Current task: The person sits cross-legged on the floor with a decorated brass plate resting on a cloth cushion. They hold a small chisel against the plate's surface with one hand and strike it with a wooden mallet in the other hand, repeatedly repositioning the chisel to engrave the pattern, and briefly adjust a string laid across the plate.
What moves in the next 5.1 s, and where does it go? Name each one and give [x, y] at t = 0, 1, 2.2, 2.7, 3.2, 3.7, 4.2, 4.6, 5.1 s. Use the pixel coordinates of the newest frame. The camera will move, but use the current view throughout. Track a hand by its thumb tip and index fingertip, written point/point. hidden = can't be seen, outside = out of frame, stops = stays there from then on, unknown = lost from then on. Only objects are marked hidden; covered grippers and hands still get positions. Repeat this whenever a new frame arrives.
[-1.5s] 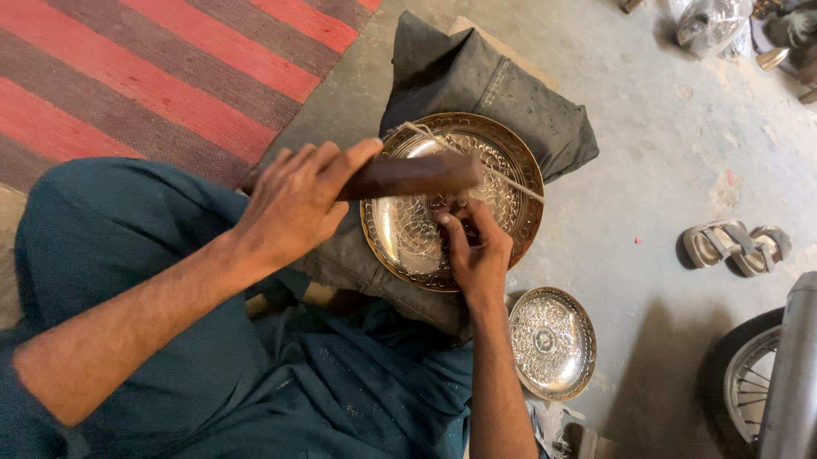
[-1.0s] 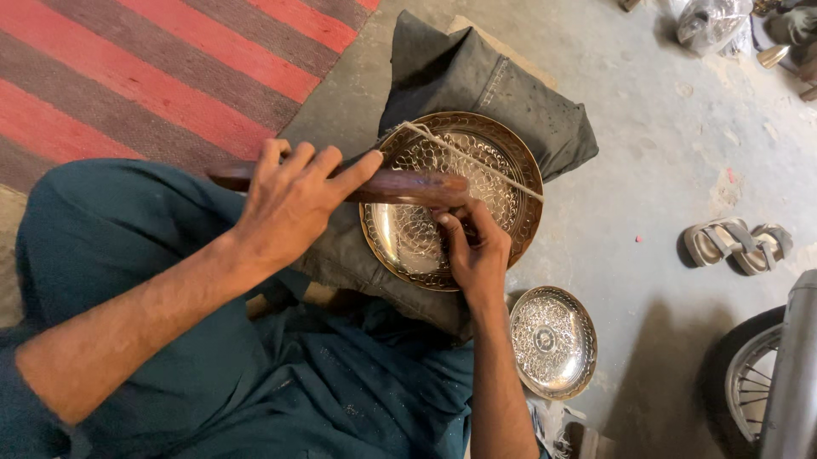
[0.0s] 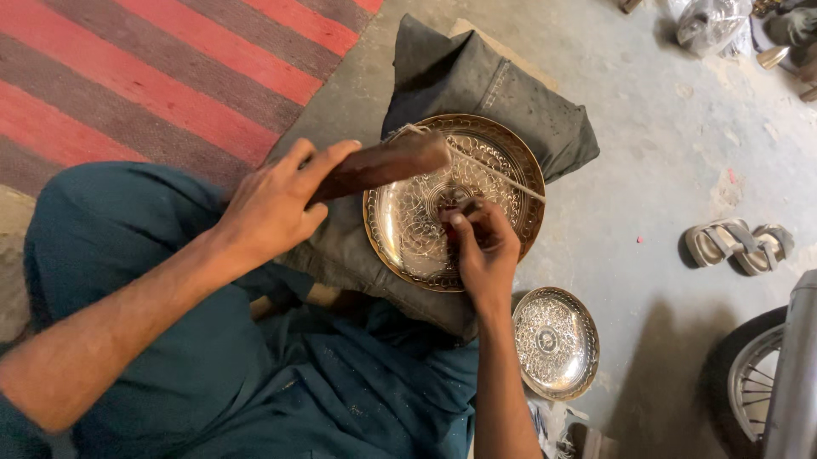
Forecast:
wooden mallet stick: [342, 176] [361, 166] [371, 167] [368, 165] [380, 165] [369, 166] [363, 160] [355, 162] [287, 313]
small metal chisel: [458, 214] [452, 233] [456, 227] [455, 232] [456, 228] [455, 231] [454, 230] [454, 230] [551, 280]
left hand: [319, 199]/[352, 142] [356, 176]/[413, 149] [345, 187]/[401, 141] [358, 175]/[410, 148] [362, 185]/[402, 142] [351, 177]/[397, 147] [357, 169]/[405, 148] [343, 167]/[394, 148] [269, 368]/[265, 298]
right hand: [457, 218]/[459, 209] [446, 235]/[453, 227] [447, 230]/[461, 219] [447, 232]/[459, 218] [448, 230]/[458, 222] [447, 231]/[453, 226] [445, 232]/[454, 218] [446, 234]/[455, 222] [578, 285]/[585, 284]

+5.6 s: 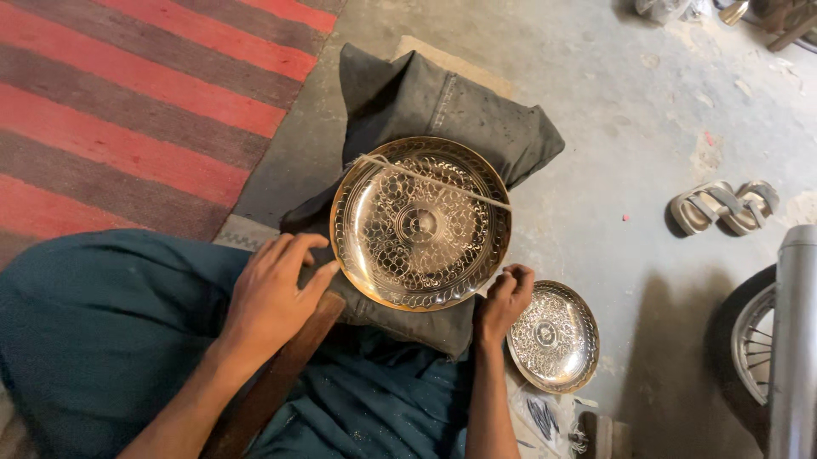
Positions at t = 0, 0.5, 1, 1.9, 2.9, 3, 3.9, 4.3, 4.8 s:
wooden mallet stick: [281, 372] [281, 372] [281, 372] [272, 355] [289, 270] [288, 266] [292, 268] [287, 251] [275, 254]
small metal chisel: [508, 275] hidden hidden [442, 232] [401, 213] [400, 214] [401, 209] [398, 212] [400, 215]
left hand: [334, 269]/[322, 248] [339, 242]/[332, 231] [349, 196]/[345, 173] [300, 387]/[281, 313] [308, 294]/[291, 220] [307, 286]/[295, 212] [303, 288]/[295, 209] [298, 268]/[293, 192] [288, 250]/[301, 194]
right hand: [510, 269]/[507, 269] [474, 254]/[477, 250] [459, 255]/[456, 250] [443, 228]/[447, 217] [401, 227]/[396, 209] [399, 229]/[394, 209] [398, 225]/[399, 201] [397, 226]/[398, 203] [399, 223]/[403, 212]

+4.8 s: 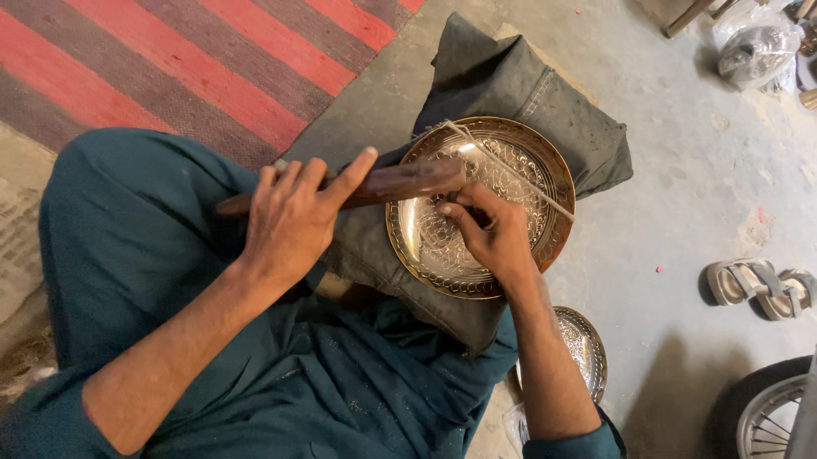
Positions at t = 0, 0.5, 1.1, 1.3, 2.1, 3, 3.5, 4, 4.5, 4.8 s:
wooden mallet stick: [342, 191] [348, 178] [354, 173] [354, 174] [347, 185] [363, 179] [362, 177] [380, 169] [374, 169] [390, 166]
small metal chisel: [448, 200] [450, 195] [451, 194] [451, 193] [448, 196] [469, 205] [466, 212] [472, 205] stops
left hand: [332, 203]/[365, 150] [338, 204]/[366, 148] [338, 205]/[363, 141] [336, 203]/[364, 140] [340, 201]/[370, 146] [342, 209]/[383, 139] [352, 184]/[398, 133] [349, 205]/[394, 135] [356, 171]/[414, 132] [360, 182]/[404, 130]
right hand: [445, 208]/[452, 198] [446, 207]/[451, 190] [444, 207]/[449, 191] [444, 206]/[449, 189] [443, 209]/[443, 191] [459, 215]/[470, 194] [458, 218]/[459, 203] [460, 212]/[469, 203] [459, 212]/[467, 212] [459, 213]/[468, 204]

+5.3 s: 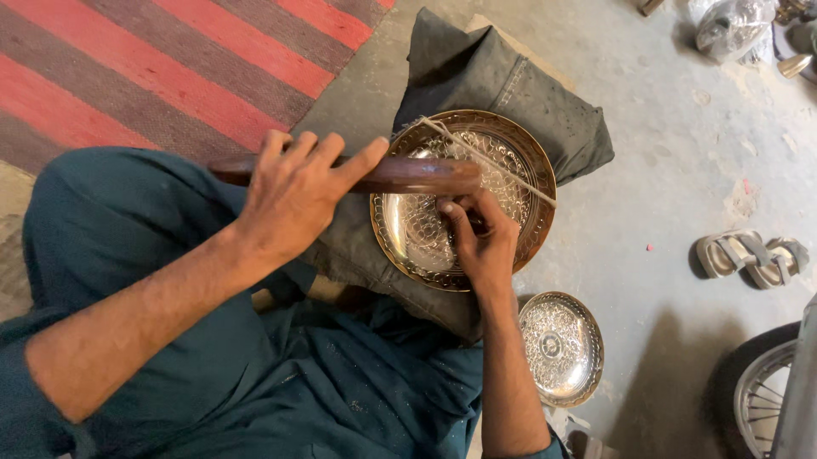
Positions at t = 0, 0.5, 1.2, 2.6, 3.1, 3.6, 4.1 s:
wooden mallet stick: [345, 173] [360, 161] [340, 170] [350, 169] [386, 162] [356, 170] [361, 167]
small metal chisel: [454, 201] [455, 197] [459, 205] [464, 212] stops
left hand: [335, 182]/[381, 136] [335, 184]/[377, 132] [322, 203]/[352, 136] [332, 177]/[381, 133] [357, 189]/[400, 126] [353, 170]/[404, 134] [348, 172]/[396, 135]

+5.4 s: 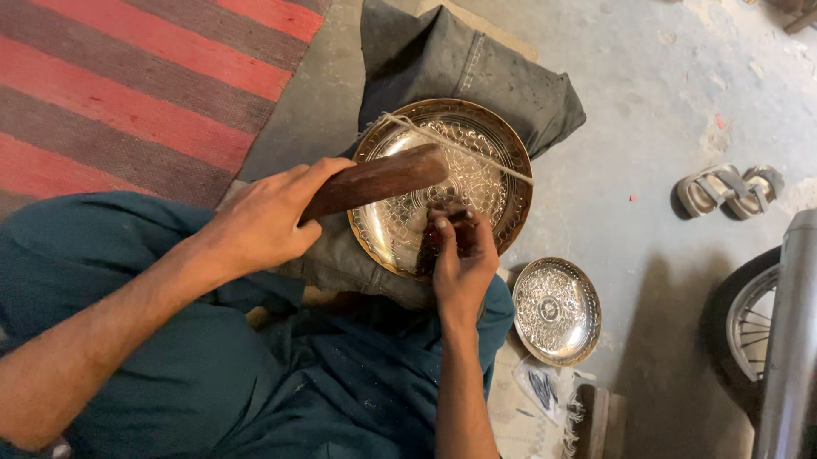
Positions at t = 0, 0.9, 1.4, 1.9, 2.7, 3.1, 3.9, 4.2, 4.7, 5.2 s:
wooden mallet stick: [340, 191] [396, 148] [351, 164] [349, 147] [345, 148] [340, 145] [341, 153] [301, 241] [296, 341] [296, 341]
small metal chisel: [447, 219] [442, 217] [445, 216] [444, 217] [443, 218] [442, 219] [441, 220] [495, 241] [523, 249] hidden
left hand: [316, 226]/[347, 162] [369, 162]/[423, 121] [334, 178]/[394, 130] [353, 155]/[409, 129] [351, 159]/[393, 127] [348, 159]/[394, 128] [347, 149]/[400, 129] [281, 281]/[301, 221] [342, 349]/[333, 306] outside
right hand: [442, 220]/[448, 213] [435, 223]/[443, 212] [439, 217]/[447, 205] [436, 218]/[445, 208] [436, 218]/[442, 211] [436, 218]/[442, 210] [436, 221]/[444, 208] [512, 242]/[521, 239] [525, 243]/[530, 239] [503, 230]/[515, 221]

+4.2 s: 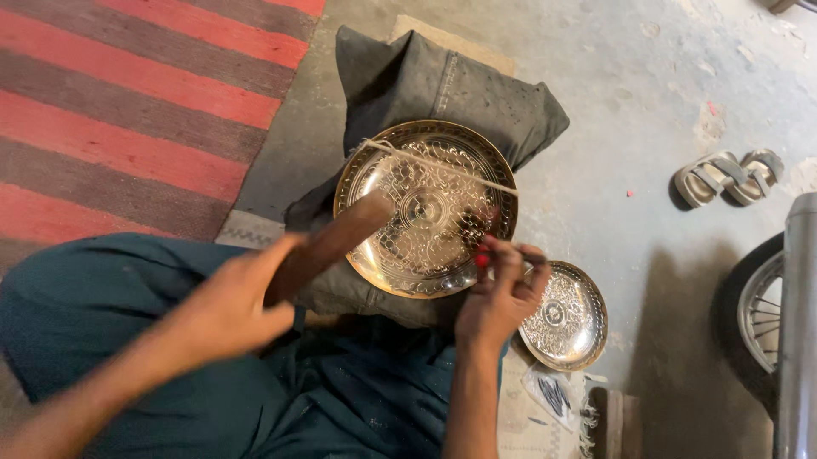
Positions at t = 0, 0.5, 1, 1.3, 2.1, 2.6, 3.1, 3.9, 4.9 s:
wooden mallet stick: [300, 265] [300, 368] [300, 368] [300, 368] [300, 368] [300, 368] [300, 368] [300, 368] [305, 374]
small metal chisel: [492, 251] [523, 254] hidden hidden hidden hidden [562, 286] [548, 284] [408, 204]
left hand: [283, 308]/[298, 246] [344, 374]/[332, 332] outside outside [355, 237]/[336, 196] [358, 232]/[345, 191] [363, 232]/[356, 187] [354, 244]/[346, 206] [329, 385]/[310, 339]
right hand: [508, 251]/[517, 247] [524, 248]/[529, 244] [500, 237]/[512, 227] [490, 236]/[510, 221] [493, 239]/[513, 223] [505, 235]/[522, 222] [559, 277]/[569, 270] [543, 281]/[548, 275] [409, 214]/[404, 201]

